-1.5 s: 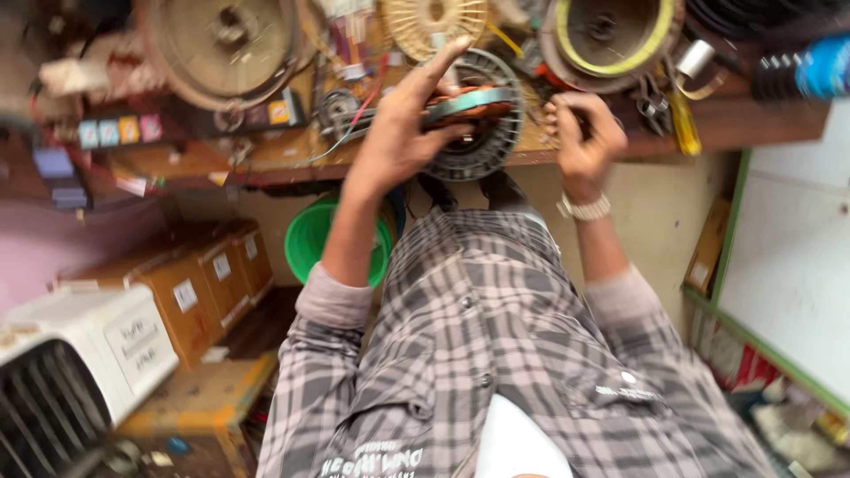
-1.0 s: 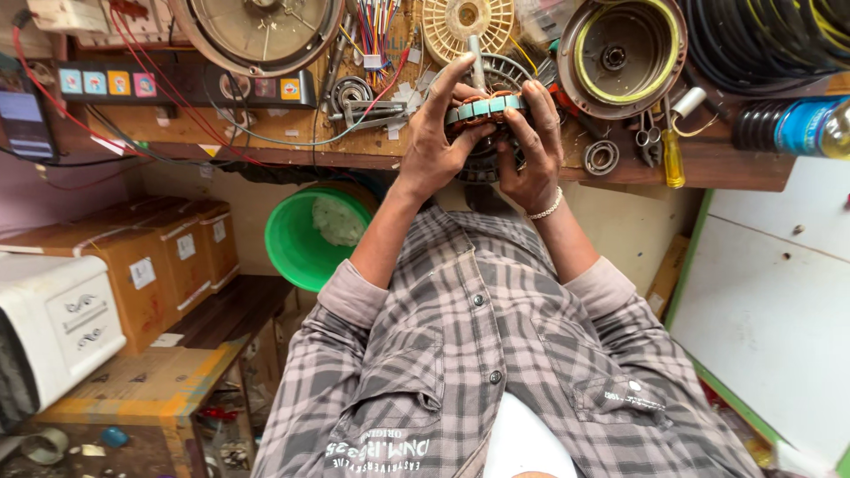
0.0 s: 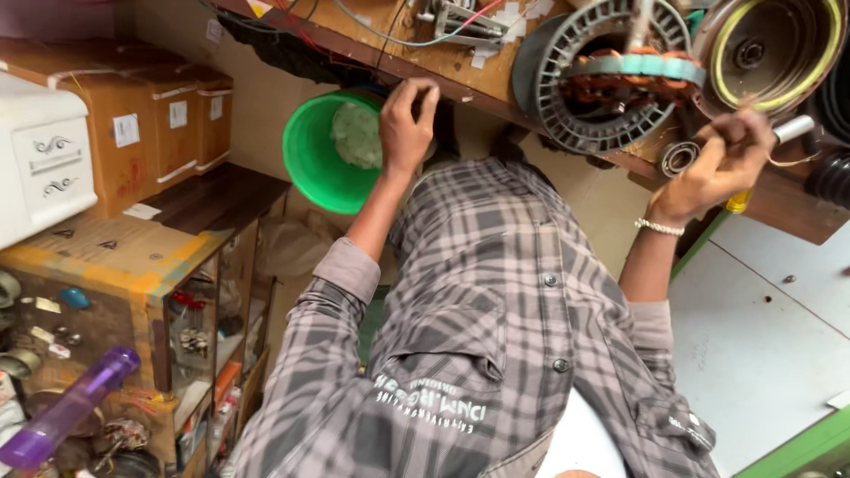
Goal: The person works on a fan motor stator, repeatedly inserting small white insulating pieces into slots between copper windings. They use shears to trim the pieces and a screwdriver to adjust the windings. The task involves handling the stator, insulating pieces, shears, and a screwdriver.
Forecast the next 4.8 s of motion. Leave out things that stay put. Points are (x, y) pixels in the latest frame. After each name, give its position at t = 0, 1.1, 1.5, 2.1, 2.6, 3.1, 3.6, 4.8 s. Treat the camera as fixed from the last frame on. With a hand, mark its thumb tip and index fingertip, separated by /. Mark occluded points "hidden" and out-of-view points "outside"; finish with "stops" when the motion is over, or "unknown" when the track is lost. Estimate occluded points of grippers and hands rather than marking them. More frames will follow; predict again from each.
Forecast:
small white insulating piece: hidden hidden hidden hidden (542, 187) (555, 202) (551, 213) (596, 171)
left hand: (437, 84)/(433, 80) (482, 37)/(486, 31) (476, 39)/(477, 28) (438, 45)/(433, 40) (528, 183)/(531, 179) (543, 199)/(545, 195) (541, 210)/(543, 207) (585, 186)/(602, 169)
right hand: (712, 143)/(736, 118) (668, 186)/(657, 171) (653, 192)/(640, 177) (677, 188)/(664, 177) (541, 192)/(552, 175) (558, 209)/(567, 205) (558, 218)/(572, 217) (596, 176)/(606, 166)

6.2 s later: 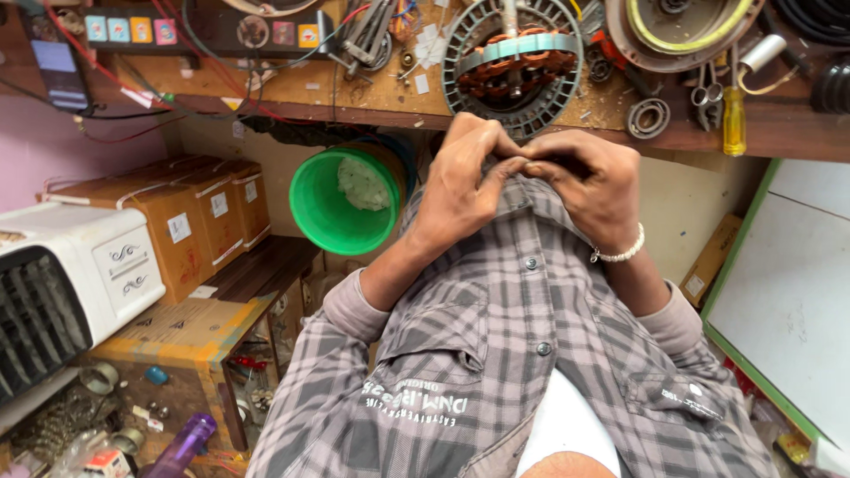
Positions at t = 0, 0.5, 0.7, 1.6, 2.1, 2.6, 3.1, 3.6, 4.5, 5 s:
small white insulating piece: (526, 158) (528, 151) (542, 154) (622, 138) (579, 168) (590, 137) (630, 122) (619, 120) (642, 105) (527, 55)
left hand: (517, 165)/(511, 159) (524, 158)/(522, 143) (534, 134)/(529, 93) (526, 104)/(519, 69) (572, 173)/(578, 152) (499, 22)/(498, 3) (517, 53)/(504, 23) (485, 21)/outside (479, 10)/outside (501, 99)/(488, 24)
right hand: (528, 162)/(536, 151) (528, 156)/(537, 144) (549, 155)/(560, 148) (631, 138)/(634, 129) (587, 163)/(592, 159) (592, 142)/(608, 109) (633, 129)/(645, 117) (625, 122)/(637, 111) (641, 100)/(655, 86) (534, 51)/(545, 41)

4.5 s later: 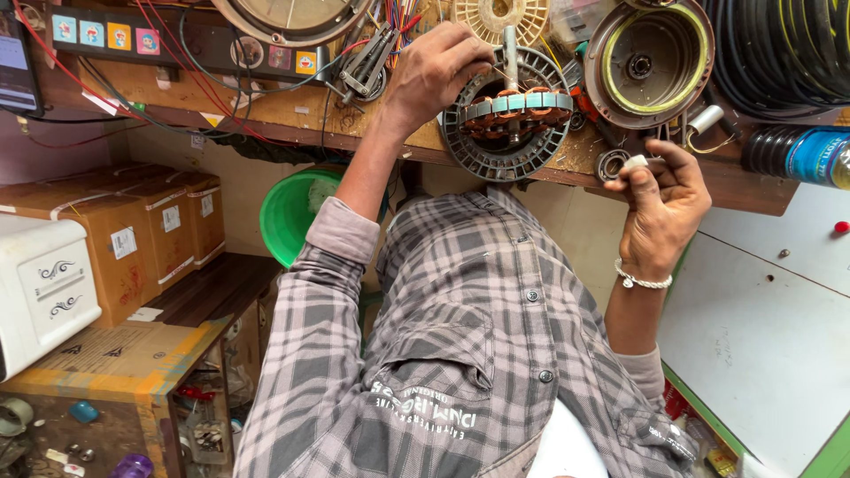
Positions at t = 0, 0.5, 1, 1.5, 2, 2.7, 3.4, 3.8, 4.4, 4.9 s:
fan motor stator with copper windings: (515, 106) (513, 108) (514, 109) (514, 104) (508, 105) (519, 99) (508, 95) (507, 93) (512, 88) (514, 88)
small white insulating piece: (635, 163) (543, 113) (537, 117) (532, 112) (526, 114) (527, 109) (523, 101) (523, 101) (526, 97) (530, 95)
left hand: (490, 62)/(487, 48) (517, 149)/(515, 84) (515, 125)/(520, 58) (520, 122)/(532, 81) (511, 123)/(514, 59) (516, 116)/(524, 81) (519, 114)/(520, 74) (516, 110)/(517, 75) (516, 111)/(516, 73) (516, 109)/(522, 77)
right hand: (635, 159)/(647, 148) (549, 110)/(562, 103) (546, 112)/(548, 114) (539, 111)/(549, 109) (533, 111)/(542, 112) (533, 115)/(533, 110) (530, 116)/(520, 102) (535, 118)/(522, 99) (533, 112)/(522, 97) (541, 114)/(527, 95)

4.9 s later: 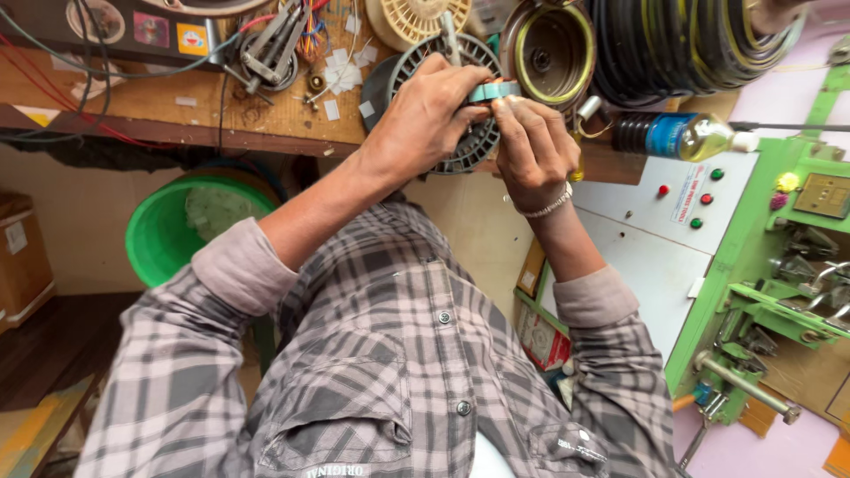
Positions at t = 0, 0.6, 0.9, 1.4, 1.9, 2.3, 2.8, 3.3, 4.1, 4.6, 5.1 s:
fan motor stator with copper windings: (489, 92) (487, 94) (478, 93) (499, 87) (494, 87) (492, 84) (493, 82) (491, 75) (494, 81) (506, 108) (496, 117)
small white insulating piece: (502, 98) (504, 102) (497, 104) (507, 101) (506, 102) (503, 97) (502, 97) (502, 89) (504, 94) (506, 113) (507, 133)
left hand: (484, 112)/(491, 79) (486, 119)/(491, 83) (485, 117)/(495, 72) (492, 103)/(500, 66) (490, 108)/(490, 59) (493, 106)/(487, 60) (498, 104)/(485, 60) (503, 99)/(487, 56) (510, 93)/(495, 55) (509, 121)/(495, 71) (507, 133)/(487, 93)
right hand: (510, 118)/(502, 99) (511, 118)/(502, 104) (513, 103)/(519, 84) (512, 106)/(500, 64) (503, 120)/(512, 54) (503, 105)/(512, 54) (506, 104)/(513, 55) (506, 94)/(513, 50) (510, 93)/(517, 48) (516, 124)/(533, 74) (507, 132)/(515, 84)

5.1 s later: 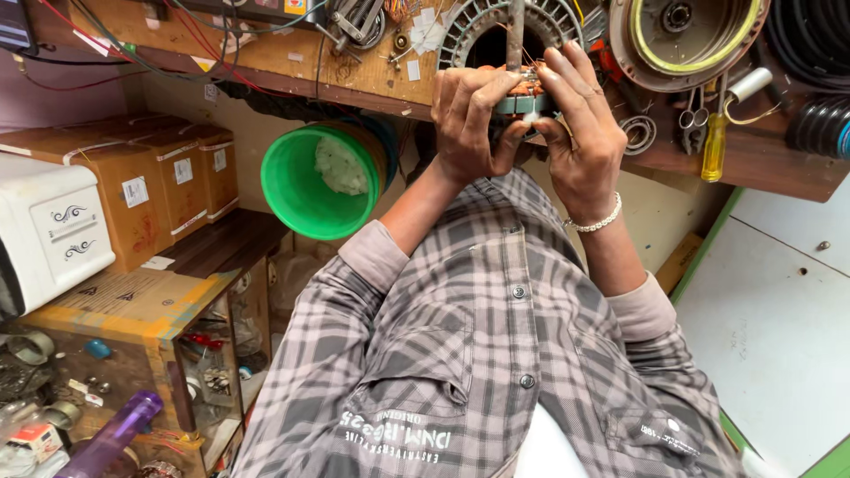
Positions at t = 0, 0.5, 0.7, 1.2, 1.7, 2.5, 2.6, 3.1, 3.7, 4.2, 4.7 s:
fan motor stator with copper windings: (518, 101) (523, 101) (525, 100) (522, 99) (527, 88) (529, 64) (531, 61) (527, 63) (525, 64) (519, 58) (509, 70)
left hand: (531, 118)/(512, 74) (537, 117)/(517, 76) (537, 115)/(519, 76) (537, 117)/(520, 79) (541, 108)/(523, 70) (540, 79)/(523, 32) (539, 79)/(524, 35) (544, 89)/(531, 41) (529, 84)/(529, 38) (523, 75)/(516, 35) (518, 93)/outside
right hand: (526, 117)/(544, 65) (531, 112)/(551, 65) (530, 113)/(555, 62) (531, 115)/(550, 71) (537, 104)/(558, 56) (569, 102)/(555, 67) (570, 98)/(554, 67) (563, 83)/(580, 50) (546, 66)/(553, 27) (534, 59)/(543, 16) (597, 126)/(594, 113)

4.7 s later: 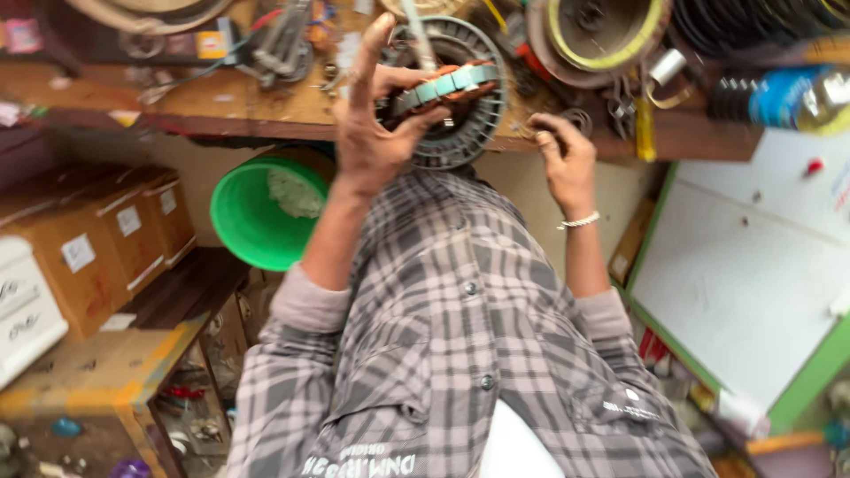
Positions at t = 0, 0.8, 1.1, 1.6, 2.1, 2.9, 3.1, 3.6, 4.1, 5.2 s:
small white insulating piece: hidden hidden hidden hidden (336, 105) (401, 118) (392, 114) (396, 112) (403, 118) (432, 156)
metal shears: (620, 102) (620, 102) (624, 107) (629, 116) (635, 123) (426, 167) (418, 164) (421, 160) (423, 169) (468, 144)
left hand: (454, 109)/(398, 21) (389, 123)/(373, 80) (402, 130)/(389, 94) (383, 130)/(387, 127) (329, 102)/(325, 97) (389, 112)/(392, 102) (381, 111)/(385, 103) (384, 104)/(388, 95) (395, 114)/(399, 106) (412, 152)/(423, 138)
right hand: (540, 128)/(535, 115) (618, 178)/(614, 169) (612, 166)/(607, 158) (641, 76)/(663, 61) (614, 154)/(622, 139) (439, 256)/(407, 202) (435, 254)/(404, 202) (432, 250)/(406, 197) (432, 258)/(405, 196) (446, 198)/(437, 157)

